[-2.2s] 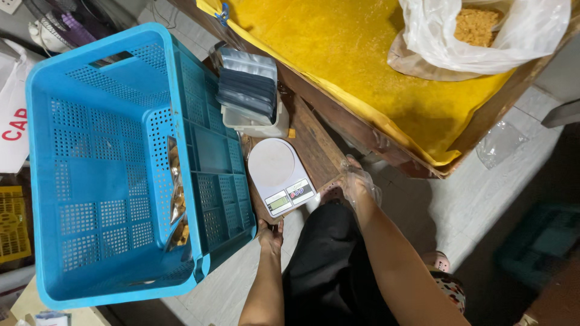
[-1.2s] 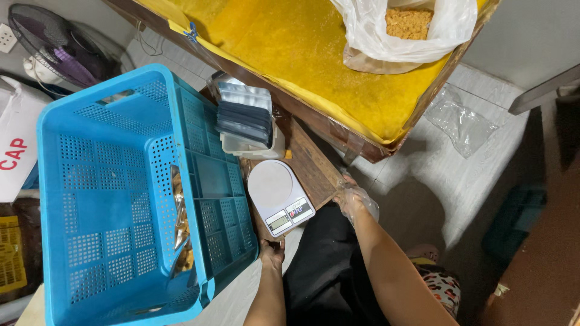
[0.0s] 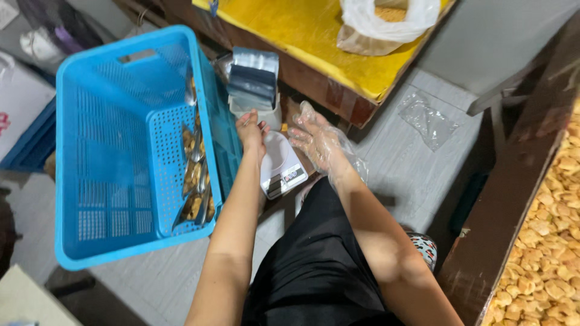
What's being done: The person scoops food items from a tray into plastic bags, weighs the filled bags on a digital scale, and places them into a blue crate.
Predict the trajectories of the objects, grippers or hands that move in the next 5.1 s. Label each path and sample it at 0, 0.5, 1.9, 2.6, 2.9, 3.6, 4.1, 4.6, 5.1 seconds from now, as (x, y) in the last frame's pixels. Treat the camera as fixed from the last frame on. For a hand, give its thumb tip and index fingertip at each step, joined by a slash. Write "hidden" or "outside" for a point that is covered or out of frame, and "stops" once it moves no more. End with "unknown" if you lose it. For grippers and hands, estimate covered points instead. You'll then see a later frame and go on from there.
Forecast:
silver and clear plastic pouch: hidden (254, 102) outside outside outside outside outside outside outside
left hand: (254, 109)/(249, 112) (257, 102)/(259, 104) outside outside outside outside outside outside outside
right hand: (306, 120)/(304, 109) (342, 135)/(335, 122) outside outside outside outside outside outside outside

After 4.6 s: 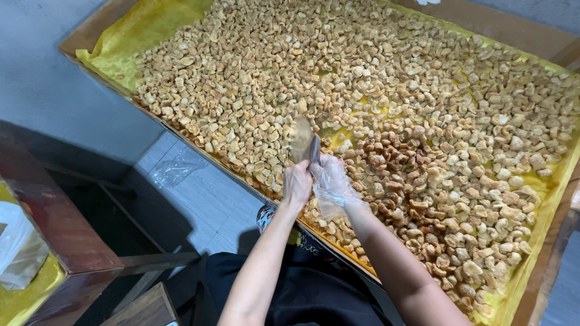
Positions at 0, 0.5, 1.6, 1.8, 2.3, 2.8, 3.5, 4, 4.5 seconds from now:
silver and clear plastic pouch: (304, 142) (307, 146) (313, 133) (310, 134) (312, 139) (305, 138) (321, 142) (302, 147) (264, 138)
left hand: (305, 167)/(310, 163) (302, 165)/(313, 156) (289, 142)/(276, 130) (259, 138)/(259, 134) (269, 140)/(267, 135) (274, 135)/(266, 134) (271, 150)/(275, 151) (298, 157)/(299, 150) (248, 151)/(256, 125)
right hand: (310, 161)/(308, 164) (314, 159)/(310, 153) (317, 148)/(312, 129) (345, 132)/(337, 131) (358, 138)/(347, 131) (337, 143)/(334, 134) (382, 135)/(367, 133) (301, 149)/(298, 143) (316, 153)/(315, 133)

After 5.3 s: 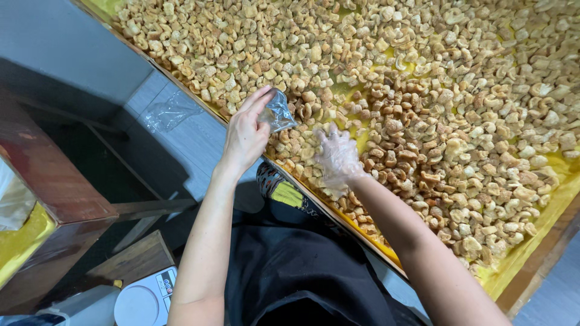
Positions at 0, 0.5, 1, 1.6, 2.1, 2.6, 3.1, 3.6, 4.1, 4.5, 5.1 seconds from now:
silver and clear plastic pouch: (279, 110) (290, 107) (329, 112) (315, 112) (306, 111) (300, 108) (329, 111) (328, 107) (312, 110) (303, 105) (314, 107)
left hand: (259, 122)/(272, 90) (271, 124)/(283, 88) (322, 123)/(319, 90) (302, 116)/(298, 83) (292, 111)/(289, 84) (284, 113)/(280, 79) (317, 114)/(318, 88) (321, 113)/(318, 81) (301, 113)/(299, 85) (290, 108)/(278, 72) (302, 113)/(304, 78)
right hand: (322, 166)/(319, 129) (342, 114)/(338, 107) (337, 71)/(334, 41) (350, 118)/(353, 106) (318, 180)/(309, 148) (340, 130)/(331, 125) (343, 48)/(344, 34) (326, 55)/(336, 53) (364, 176)/(372, 130) (340, 174)/(336, 156) (345, 77)/(338, 60)

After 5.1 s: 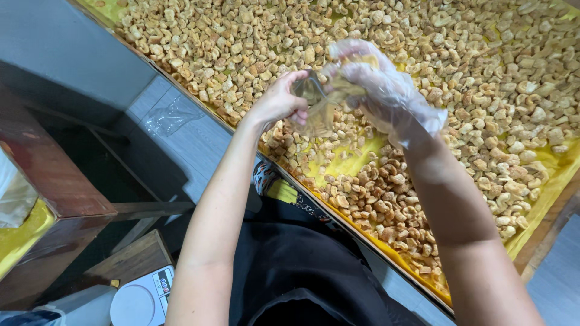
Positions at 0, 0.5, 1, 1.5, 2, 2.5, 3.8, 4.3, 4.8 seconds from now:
silver and clear plastic pouch: (314, 102) (324, 98) (309, 93) (298, 98) (306, 97) (318, 100) (303, 103) (326, 99) (316, 105)
left hand: (303, 108)/(306, 74) (314, 94)/(318, 67) (297, 94)/(299, 64) (283, 101)/(285, 72) (294, 100)/(296, 71) (309, 97)/(312, 68) (293, 103)/(295, 75) (316, 100)/(320, 73) (307, 101)/(313, 77)
right hand: (346, 70)/(339, 54) (307, 59)/(302, 29) (358, 103)/(352, 99) (330, 165)/(321, 133) (346, 153)/(340, 144) (321, 89)/(304, 66) (350, 151)/(353, 151) (335, 78)/(319, 56) (331, 104)/(310, 109)

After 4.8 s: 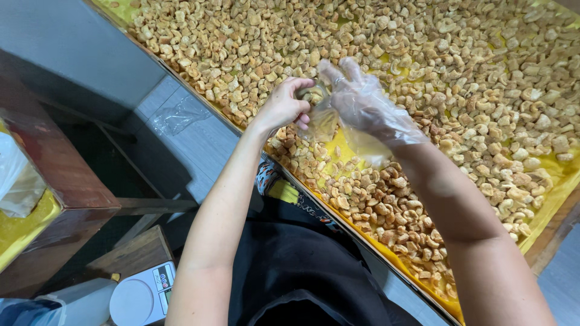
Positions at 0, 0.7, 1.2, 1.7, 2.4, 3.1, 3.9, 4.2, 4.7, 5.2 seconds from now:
silver and clear plastic pouch: (316, 110) (291, 120) (290, 124) (309, 118) (232, 140) (70, 247) outside outside outside outside
left hand: (307, 106)/(313, 82) (278, 116)/(282, 96) (280, 124)/(284, 100) (296, 116)/(300, 92) (211, 143)/(214, 117) (47, 264)/(35, 235) outside outside outside outside
right hand: (330, 110)/(309, 115) (329, 152)/(319, 132) (340, 137)/(332, 131) (319, 83)/(307, 63) (214, 108)/(208, 97) (38, 219)/(31, 209) outside (23, 323)/(24, 317) (47, 311)/(42, 308) (107, 308)/(100, 307)

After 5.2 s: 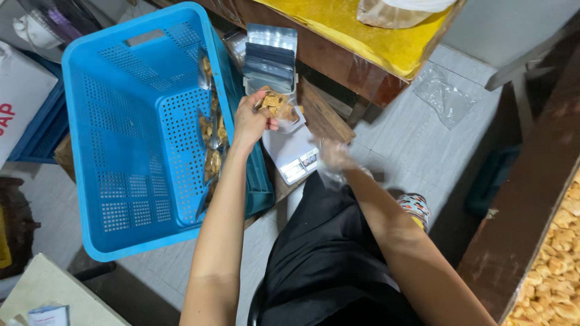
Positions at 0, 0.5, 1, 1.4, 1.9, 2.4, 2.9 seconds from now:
silver and clear plastic pouch: (278, 108) (272, 102) (275, 107) (281, 114) (280, 122) (285, 125) (283, 130)
left hand: (267, 110)/(265, 95) (258, 108)/(257, 90) (260, 111)/(258, 92) (268, 118)/(267, 98) (266, 125)/(265, 103) (274, 128)/(272, 109) (273, 129)/(274, 112)
right hand: (311, 147)/(309, 140) (307, 161)/(315, 155) (314, 151)/(304, 146) (305, 82)/(301, 71) (299, 98)/(294, 89) (303, 106)/(299, 99) (304, 109)/(301, 101)

